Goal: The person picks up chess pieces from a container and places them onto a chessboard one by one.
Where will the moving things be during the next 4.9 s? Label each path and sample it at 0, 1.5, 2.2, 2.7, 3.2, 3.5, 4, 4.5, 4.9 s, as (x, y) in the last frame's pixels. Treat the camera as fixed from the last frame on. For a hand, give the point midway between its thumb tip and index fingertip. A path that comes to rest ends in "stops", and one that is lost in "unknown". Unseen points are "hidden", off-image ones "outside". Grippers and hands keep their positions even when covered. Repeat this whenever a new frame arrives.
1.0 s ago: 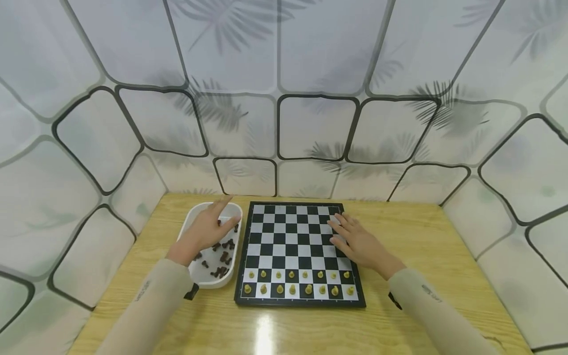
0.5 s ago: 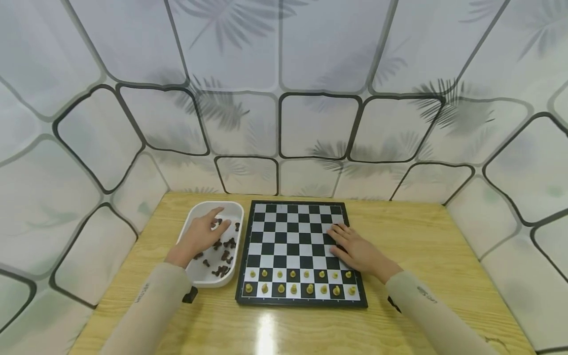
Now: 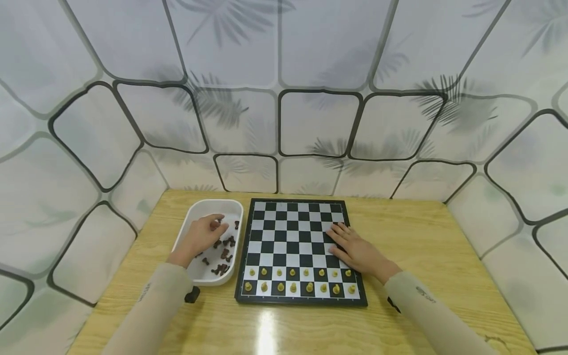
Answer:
dark brown chess piece: (213, 224) (206, 233) (207, 233) (210, 225) (229, 211) (244, 206) (268, 199) (286, 198) (294, 197)
left hand: (226, 219) (215, 233) (215, 236) (219, 227) (237, 212) (252, 208) (276, 202) (293, 201) (300, 201)

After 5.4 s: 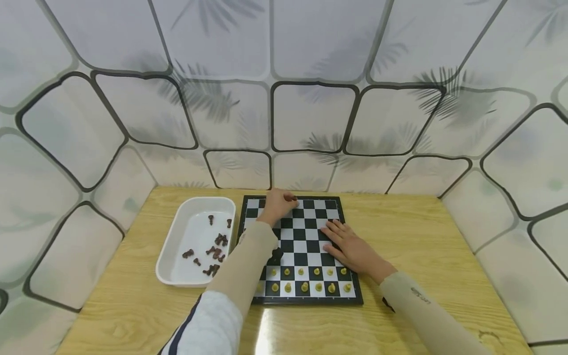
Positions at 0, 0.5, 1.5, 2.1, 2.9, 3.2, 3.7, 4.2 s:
left hand: (297, 201) (300, 201) (281, 193) (239, 197) (213, 211) (208, 213) (211, 218) (211, 220)

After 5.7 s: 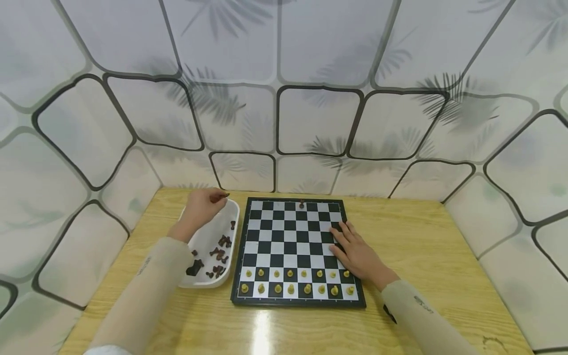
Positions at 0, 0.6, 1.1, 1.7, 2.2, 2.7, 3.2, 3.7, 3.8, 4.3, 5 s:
dark brown chess piece: (224, 194) (243, 191) (263, 190) (265, 195) (275, 197) (276, 201) (277, 202) stops
left hand: (227, 197) (249, 192) (267, 193) (270, 195) (280, 200) (280, 204) (281, 204) (281, 204) (281, 204) (281, 204) (269, 197)

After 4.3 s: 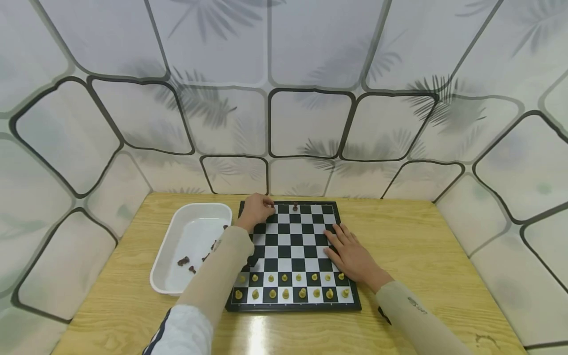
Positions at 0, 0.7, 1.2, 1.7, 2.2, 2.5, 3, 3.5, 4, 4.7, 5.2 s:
dark brown chess piece: (215, 246) (215, 246) (215, 246) (215, 246) (215, 246) (214, 246) (211, 244) (209, 241) (213, 233) (225, 211) (242, 202)
left hand: (274, 207) (262, 200) (238, 211) (224, 228) (218, 243) (216, 249) (215, 250) (214, 248) (216, 237) (231, 214) (251, 204)

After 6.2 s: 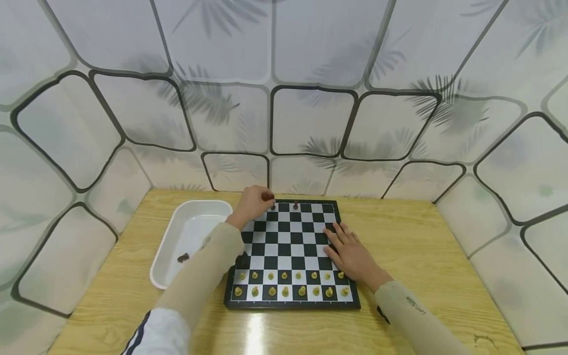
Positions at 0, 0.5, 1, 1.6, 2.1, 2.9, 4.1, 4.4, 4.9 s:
dark brown chess piece: (268, 196) (274, 197) (277, 198) (282, 201) stops
left hand: (275, 199) (279, 199) (282, 200) (287, 204) (286, 206) (287, 206) (232, 199) (222, 212) (213, 236)

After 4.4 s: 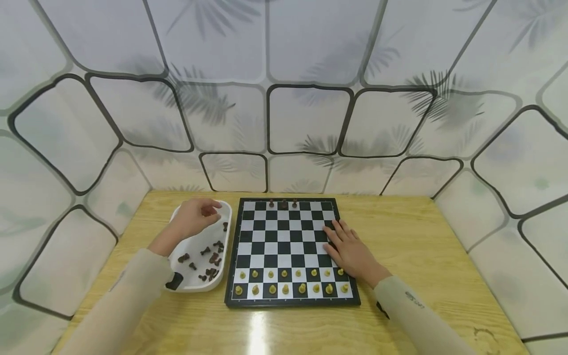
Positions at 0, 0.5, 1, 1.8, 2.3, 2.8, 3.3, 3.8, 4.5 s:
dark brown chess piece: (206, 251) (206, 251) (205, 249) (207, 244) (199, 230) (200, 219) (212, 210) (229, 197) (243, 197)
left hand: (221, 212) (213, 236) (206, 249) (207, 247) (206, 232) (208, 220) (220, 211) (237, 198) (248, 199)

